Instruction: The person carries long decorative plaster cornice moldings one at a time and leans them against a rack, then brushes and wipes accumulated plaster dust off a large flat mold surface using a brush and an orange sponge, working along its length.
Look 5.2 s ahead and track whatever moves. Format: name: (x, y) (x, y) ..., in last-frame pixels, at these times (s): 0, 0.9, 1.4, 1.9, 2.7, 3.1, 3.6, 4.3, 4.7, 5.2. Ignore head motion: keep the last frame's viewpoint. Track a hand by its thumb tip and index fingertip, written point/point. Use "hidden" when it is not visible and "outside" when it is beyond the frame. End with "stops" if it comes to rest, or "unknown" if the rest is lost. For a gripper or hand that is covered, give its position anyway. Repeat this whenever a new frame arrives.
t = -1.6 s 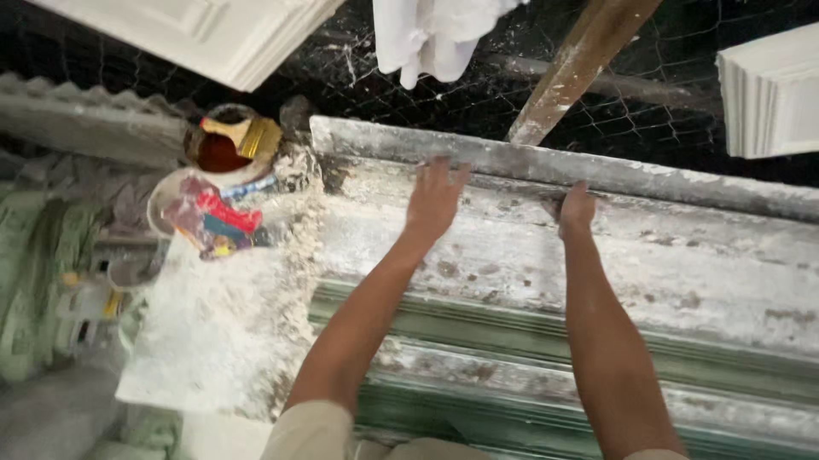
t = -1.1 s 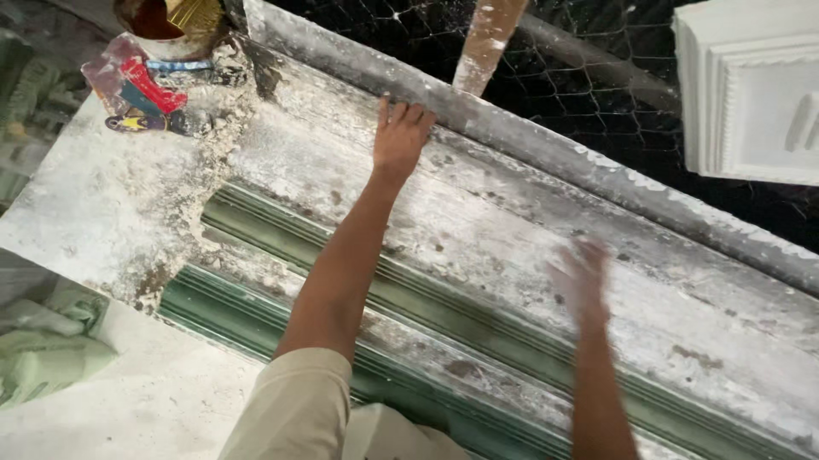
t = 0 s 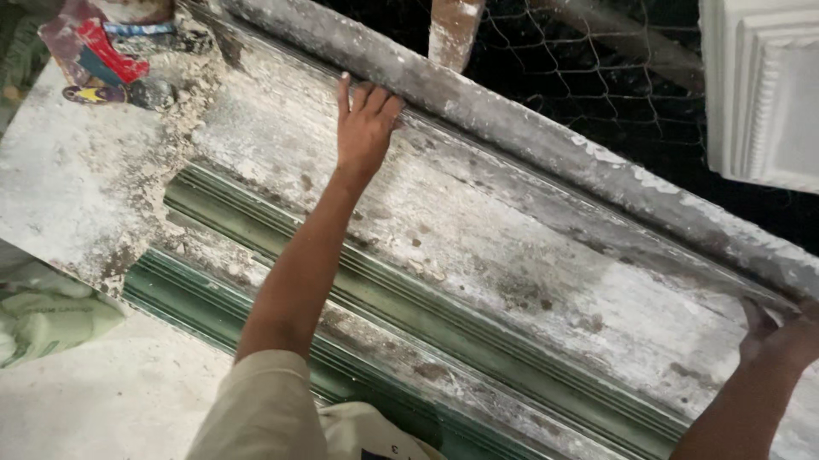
long gray plaster-stained cornice mold: (525, 194) (601, 193) stops
long olive-green cornice mold: (448, 326) (448, 326) (455, 327) (509, 354) (564, 320) (555, 347) (584, 214) (553, 203) (567, 206) (644, 204)
left hand: (399, 120)/(399, 103) (262, 210)/(228, 182) (215, 174)/(191, 165) (201, 168)/(194, 177) (428, 268)/(449, 256) (382, 283)/(409, 280) (454, 164)/(467, 161) (480, 157)/(479, 130) (484, 148)/(481, 119) (404, 248)/(397, 216)
right hand: outside/(818, 278) (505, 351)/(523, 341) (483, 354)/(510, 348) (516, 357)/(500, 362) (542, 316)/(538, 296) (782, 442)/(768, 439) outside outside (771, 291)/(775, 280) (592, 329)/(583, 325)

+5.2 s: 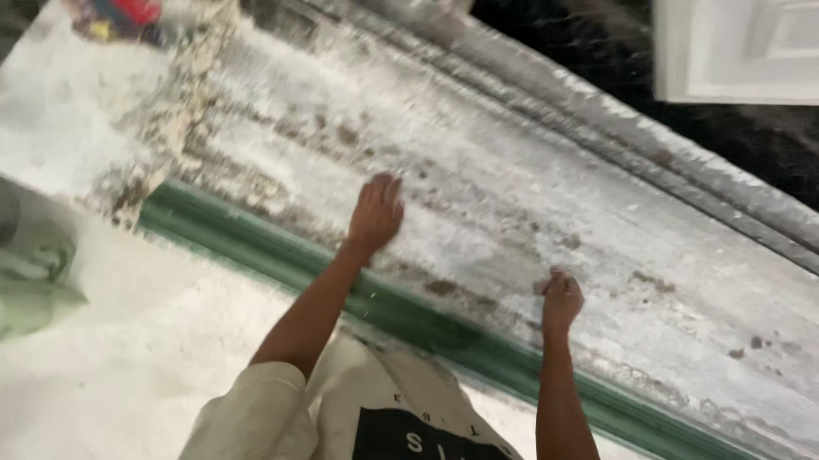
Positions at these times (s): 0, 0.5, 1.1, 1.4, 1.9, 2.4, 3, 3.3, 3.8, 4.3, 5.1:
long dark green cornice mold: (480, 350) (480, 350) (487, 359) (485, 355) (482, 283) (489, 285) (535, 342) (590, 247) (585, 190) (589, 185) (468, 105)
left hand: (404, 197)/(399, 168) (229, 199)/(223, 184) (184, 192)/(159, 185) (159, 190)/(147, 184) (327, 229)/(334, 183) (432, 274)/(448, 252) (405, 286)/(414, 282) (457, 172)/(454, 174) (478, 128)/(486, 123) (497, 125)/(506, 99) (355, 286)/(356, 253)
right hand: (562, 263)/(553, 264) (503, 328)/(504, 326) (431, 357)/(442, 356) (466, 355)/(461, 340) (481, 278)/(466, 283) (471, 269)/(442, 268) (730, 415)/(730, 425) (796, 346)/(792, 358) (778, 260)/(776, 260) (748, 252)/(742, 241) (329, 276)/(293, 267)

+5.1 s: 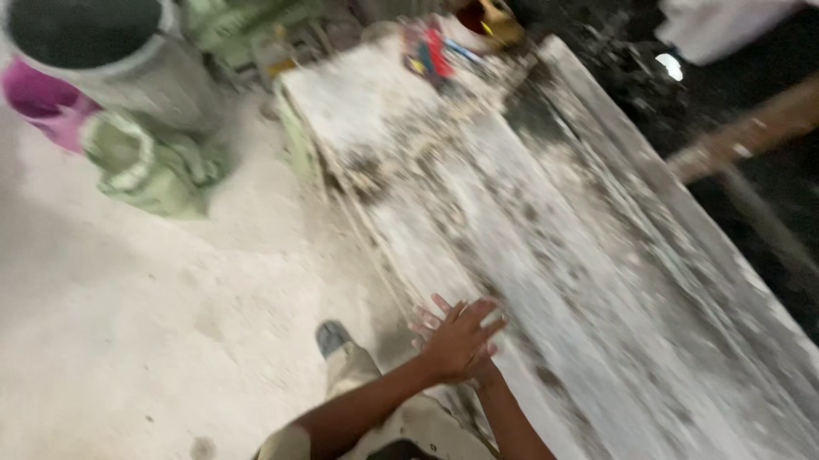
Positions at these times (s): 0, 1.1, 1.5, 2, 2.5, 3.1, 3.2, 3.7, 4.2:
putty knife with dark star-patterned handle: (429, 75) (429, 75) (432, 82) (346, 92) (391, 106) (394, 119) (360, 106) (392, 131) (409, 144)
left hand: (491, 344)/(502, 317) (384, 140)/(389, 142) (430, 105)/(443, 84) (320, 97)/(346, 101) (372, 116)/(393, 122) (369, 118)/(391, 131) (344, 108)/(364, 122) (370, 138)/(384, 144) (386, 149)/(401, 155)
right hand: (471, 322)/(439, 297) (432, 203)/(450, 187) (418, 245)/(445, 239) (414, 237)/(439, 239) (415, 235)/(439, 231) (428, 249)/(452, 247) stops

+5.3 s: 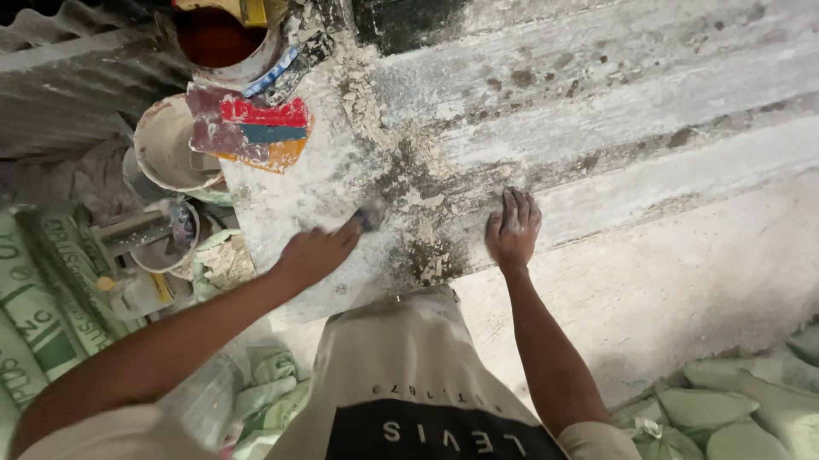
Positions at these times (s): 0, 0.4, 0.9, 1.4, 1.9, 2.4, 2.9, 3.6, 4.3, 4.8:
putty knife with dark star-patterned handle: (361, 224) (380, 222) (343, 257) (355, 251) (367, 297) (386, 265) (313, 200) (384, 135) (359, 123) (361, 106)
left hand: (354, 239)/(364, 226) (374, 238)/(383, 228) (333, 272)/(351, 254) (339, 270)/(358, 256) (334, 310)/(365, 299) (354, 286)/(376, 268) (292, 225)/(311, 203) (364, 161)/(373, 147) (346, 149)/(354, 134) (364, 131)/(358, 118)
right hand: (497, 207)/(507, 184) (498, 207)/(507, 185) (501, 205)/(506, 186) (525, 248)/(549, 235) (462, 271)/(436, 270) (479, 274)/(468, 269) (497, 226)/(503, 222) (483, 201)/(502, 176) (478, 203)/(496, 180) (483, 196)/(494, 173)

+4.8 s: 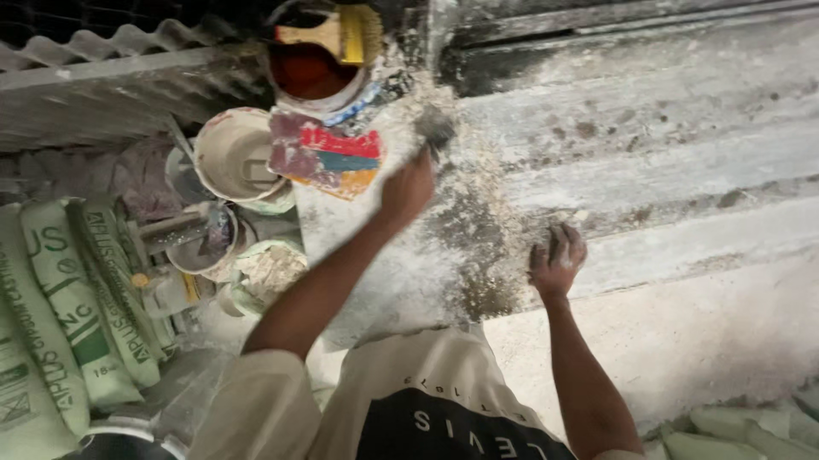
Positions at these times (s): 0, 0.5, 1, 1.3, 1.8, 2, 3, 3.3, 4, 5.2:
putty knife with dark star-patterned handle: (431, 138) (420, 172) (362, 165) (369, 167) (344, 179) (331, 186) stops
flat orange plastic scraper: (352, 184) (352, 184) (339, 177) (327, 200) (346, 245) (392, 238) (482, 125) (407, 152) (456, 248) (482, 243)
left hand: (430, 161)/(424, 148) (341, 188)/(325, 175) (304, 159)/(299, 150) (301, 195)/(286, 189) (320, 233)/(316, 218) (386, 228)/(382, 198) (484, 142)/(477, 131) (416, 149)/(402, 132) (441, 234)/(431, 205) (483, 220)/(468, 190)
right hand: (541, 237)/(554, 216) (416, 185)/(415, 183) (373, 180)/(377, 160) (377, 179)/(380, 159) (387, 207)/(381, 176) (450, 200)/(449, 177) (610, 181)/(622, 152) (609, 187)/(629, 153) (656, 201)/(688, 171) (716, 286)/(708, 271)

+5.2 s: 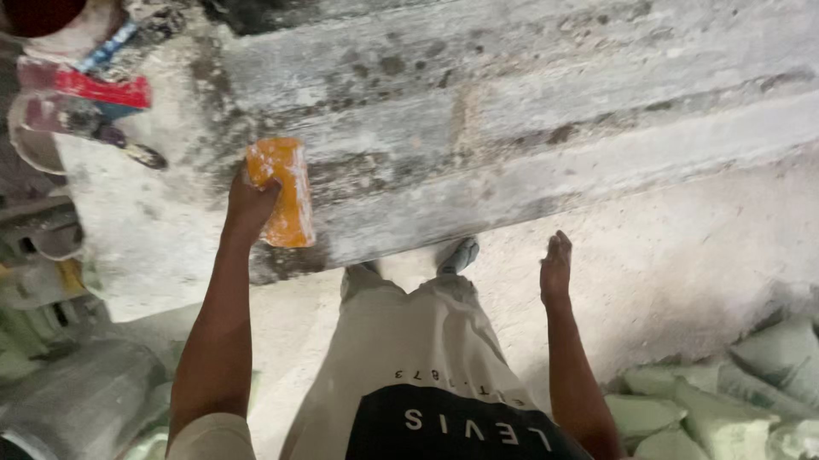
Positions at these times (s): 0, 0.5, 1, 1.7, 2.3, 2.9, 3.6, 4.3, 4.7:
flat orange plastic scraper: (282, 192) (429, 173) (493, 206) (512, 218) (521, 195) (311, 196) (263, 97) (379, 83) (540, 8)
left hand: (286, 167)/(273, 138) (437, 154)/(428, 126) (498, 185)/(489, 167) (512, 206)/(510, 189) (531, 202)/(539, 194) (301, 185)/(293, 184) (273, 85)/(254, 67) (376, 62)/(357, 29) (543, 18)/outside
right hand: (552, 226)/(557, 214) (573, 149)/(590, 119) (578, 151)/(590, 124) (555, 237)/(548, 232) (571, 200)/(566, 203) (575, 162)/(573, 148) (618, 147)/(625, 127) (688, 116)/(694, 99) (690, 93)/(698, 68)

